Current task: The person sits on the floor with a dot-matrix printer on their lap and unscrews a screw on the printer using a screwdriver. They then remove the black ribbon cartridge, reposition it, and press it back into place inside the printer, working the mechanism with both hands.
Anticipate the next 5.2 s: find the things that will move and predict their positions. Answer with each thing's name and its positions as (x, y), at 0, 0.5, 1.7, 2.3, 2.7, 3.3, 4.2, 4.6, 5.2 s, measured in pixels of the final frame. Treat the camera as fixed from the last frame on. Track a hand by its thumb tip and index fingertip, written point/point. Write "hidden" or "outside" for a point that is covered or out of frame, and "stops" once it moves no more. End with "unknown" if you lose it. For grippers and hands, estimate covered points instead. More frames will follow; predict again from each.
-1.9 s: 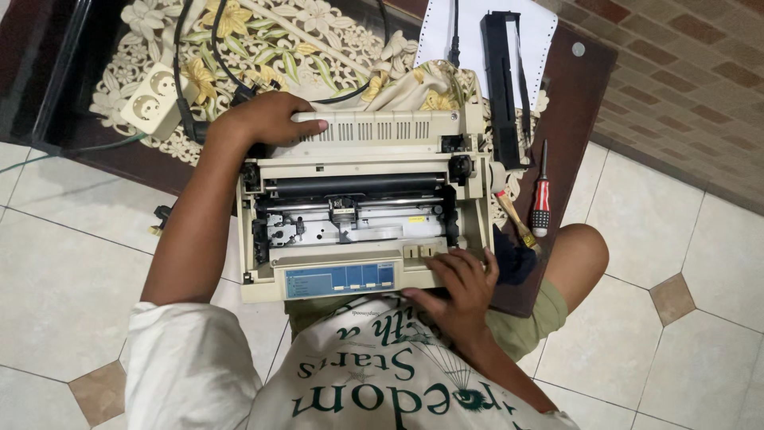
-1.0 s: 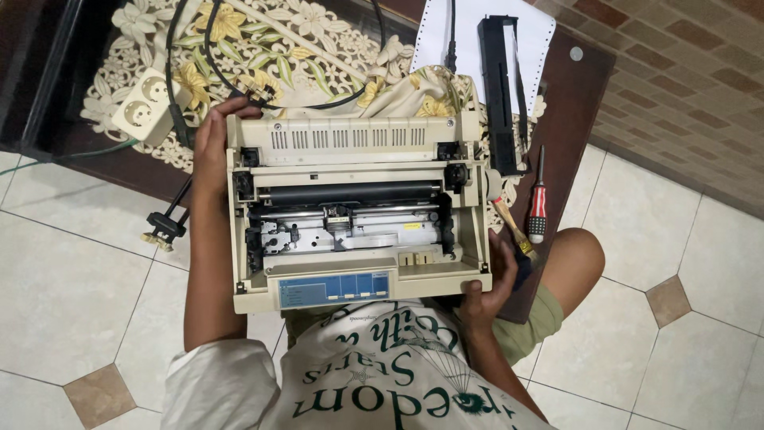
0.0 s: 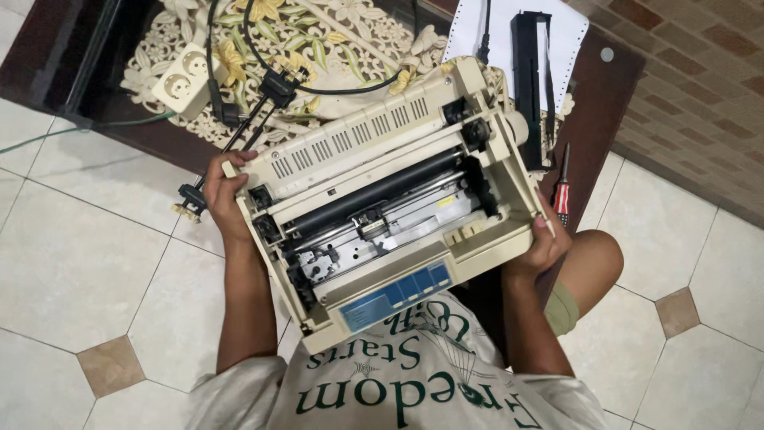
beige dot-matrix printer: (384, 205) (392, 215) (398, 219) (385, 218) (395, 211) (380, 215) (365, 200) (352, 205) (348, 201)
dark navy cloth: (531, 255) (531, 255) (531, 255) (531, 255) (531, 255) (524, 252) (514, 249) (586, 231) (535, 210)
left hand: (240, 173)/(243, 154) (260, 311)/(246, 301) (314, 302)/(297, 249) (322, 224)/(318, 214) (334, 272)/(329, 259) (360, 332)/(337, 310) (412, 292)/(415, 279) (406, 296)/(409, 280) (408, 289)/(411, 277)
right hand: (541, 219)/(535, 189) (526, 152)/(498, 130) (458, 265)/(508, 218) (448, 273)/(457, 240) (483, 259)/(483, 201) (440, 214)/(418, 163) (528, 271)/(544, 249) (653, 253)/(659, 243) (554, 235)/(582, 207)

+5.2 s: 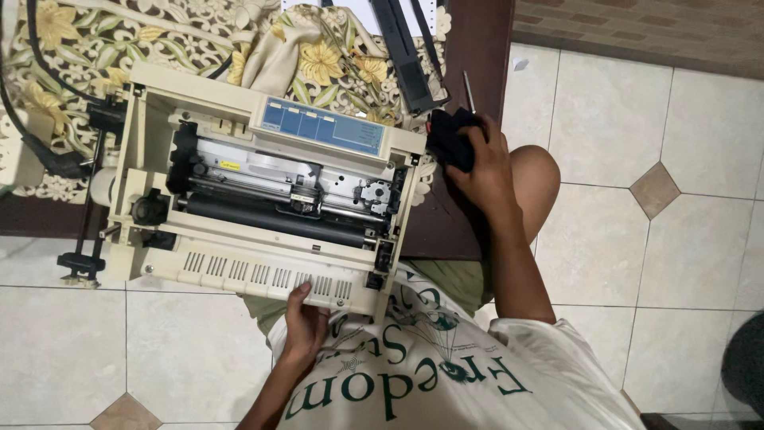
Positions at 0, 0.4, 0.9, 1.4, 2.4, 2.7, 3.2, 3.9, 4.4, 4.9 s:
beige dot-matrix printer: (265, 195) (275, 186) (279, 181) (273, 183) (245, 150) stops
red-handled screwdriver: (470, 102) (470, 102) (470, 102) (470, 102) (470, 102) (470, 102) (470, 102) (573, 45) (558, 93) (478, 170)
dark navy cloth: (454, 137) (475, 88) (451, 50) (442, 53) stops
left hand: (306, 277)/(318, 260) (313, 271)/(338, 260) (265, 310)/(280, 298) outside (156, 224)/(143, 202) (472, 211)/(483, 190) (565, 82)/(567, 72) (590, 73)/(594, 68) (612, 99)/(611, 89) (454, 212)/(467, 179)
right hand: (446, 165)/(460, 125) (458, 112)/(490, 74) (409, 64)/(438, 18) (354, 208)/(383, 141) (385, 190)/(404, 139) (498, 178)/(495, 152) (618, 46)/(617, 40) (602, 30)/(599, 22) (583, 95)/(564, 94) (499, 186)/(488, 186)

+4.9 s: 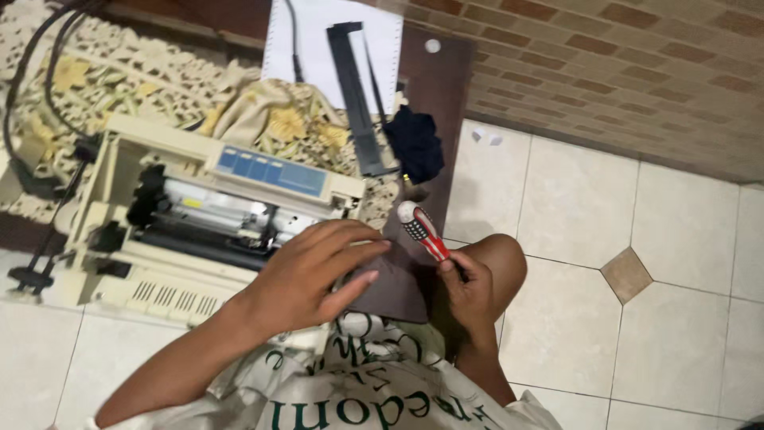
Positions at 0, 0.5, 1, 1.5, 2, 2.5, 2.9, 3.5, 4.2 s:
beige dot-matrix printer: (215, 229) (215, 229) (211, 230) (209, 229) (214, 229) (216, 230) (218, 233) (251, 288) (195, 299)
red-handled screwdriver: (432, 242) (342, 203) hidden hidden hidden hidden hidden (319, 207) (319, 207)
left hand: (367, 280)/(379, 249) outside outside outside outside outside outside outside/(17, 282) outside/(0, 306)
right hand: (443, 260)/(436, 259) (341, 229)/(344, 222) (297, 255)/(302, 243) (285, 279)/(318, 232) (246, 258)/(296, 198) (264, 257)/(309, 196) (266, 257)/(307, 195) (300, 310)/(341, 234) (314, 263)/(320, 233)

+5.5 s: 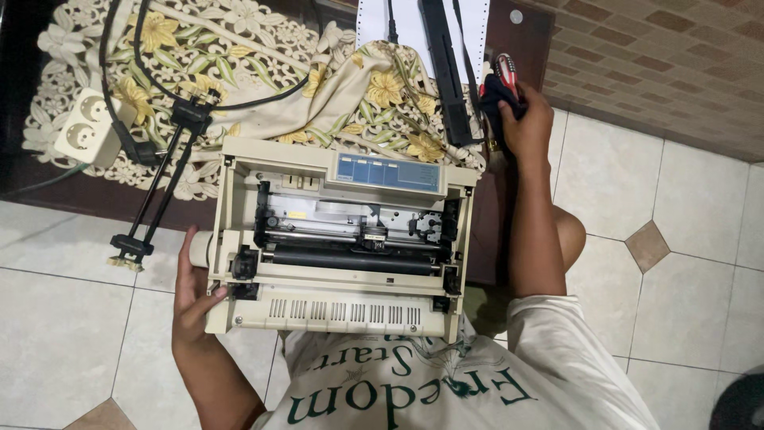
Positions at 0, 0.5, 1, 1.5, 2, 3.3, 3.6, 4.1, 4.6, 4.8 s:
beige dot-matrix printer: (344, 239) (342, 239) (341, 239) (385, 212) (394, 203) (402, 199) (403, 198) (394, 200) stops
red-handled screwdriver: (507, 79) (518, 53) (518, 60) stops
dark navy cloth: (497, 102) (504, 77) (501, 83) stops
left hand: (226, 291)/(196, 224) (225, 292)/(194, 221) (225, 288)/(194, 216) (280, 253)/(250, 183) (292, 234)/(262, 164) (300, 200)/(291, 168) (280, 195)/(279, 169) (243, 227)/(235, 202) (301, 216)/(302, 191) (325, 206)/(326, 180)
right hand: (495, 90)/(513, 64) (502, 67)/(527, 37) (457, 224)/(476, 171) (504, 206)/(523, 149) (507, 183)/(525, 132) (487, 228)/(493, 198) (442, 258)/(439, 236) (416, 263)/(413, 254) (504, 222)/(503, 214) (511, 213)/(510, 207)

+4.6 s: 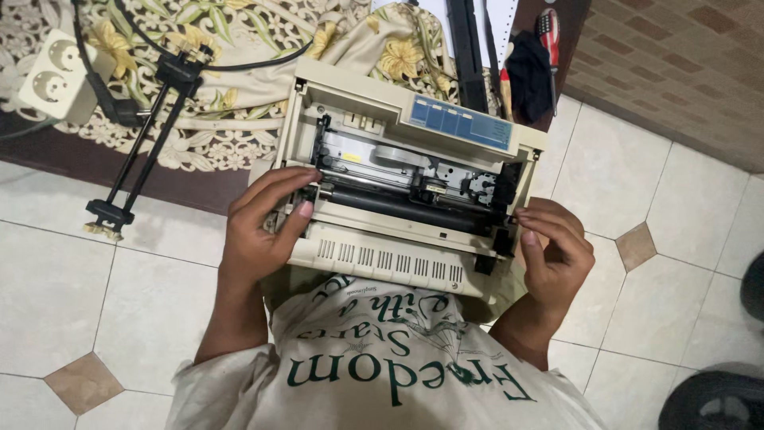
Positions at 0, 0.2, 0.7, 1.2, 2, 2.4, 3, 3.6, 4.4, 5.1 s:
black ribbon cartridge: (469, 53) (469, 53) (469, 53) (469, 53) (469, 53) (468, 14) (457, 3) (497, 99) (410, 235) (400, 234)
left hand: (306, 204)/(309, 178) (333, 195)/(337, 167) (344, 179)/(348, 150) (421, 58)/(427, 39) (493, 35)/(470, 24) (492, 37)/(469, 20) (501, 9)/(465, 7) (396, 75)/(398, 39) (308, 243)/(299, 236) (287, 231)/(273, 198)
right hand: (523, 228)/(522, 220) (529, 218)/(530, 211) (536, 168)/(537, 159) (536, 69)/(523, 62) (491, 47)/(503, 39) (466, 81)/(498, 61) (476, 62)/(501, 42) (555, 156)/(585, 121) (475, 281)/(490, 253) (469, 275)/(482, 246)

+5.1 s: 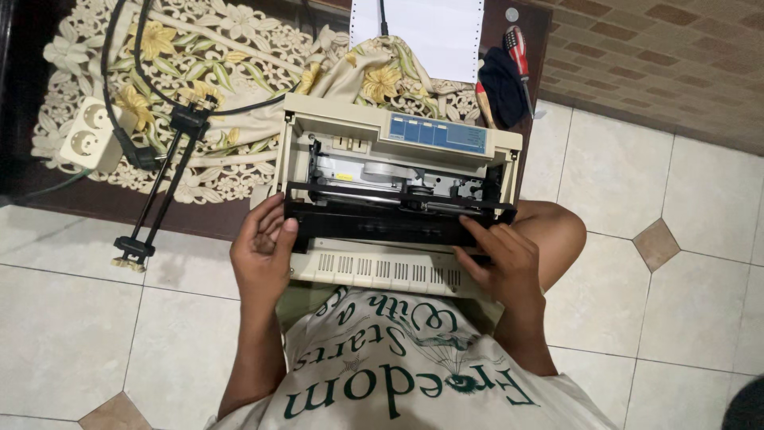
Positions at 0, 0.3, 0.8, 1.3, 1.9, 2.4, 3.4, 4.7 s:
black ribbon cartridge: (396, 223) (402, 222) (398, 192) (415, 177) (361, 218) (307, 349) (383, 218) (408, 136)
left hand: (292, 222)/(279, 196) (295, 227)/(293, 201) (285, 176)/(287, 154) (311, 168)/(304, 132) (294, 122)/(310, 108) (380, 239)/(407, 221) (256, 213)/(260, 182) (301, 124)/(296, 100)
right hand: (458, 247)/(464, 215) (463, 237)/(473, 209) (506, 201)/(511, 189) (516, 194)/(519, 187) (438, 330)/(435, 303) (412, 281)/(426, 217) (496, 247)/(504, 230) (503, 154)/(517, 137)

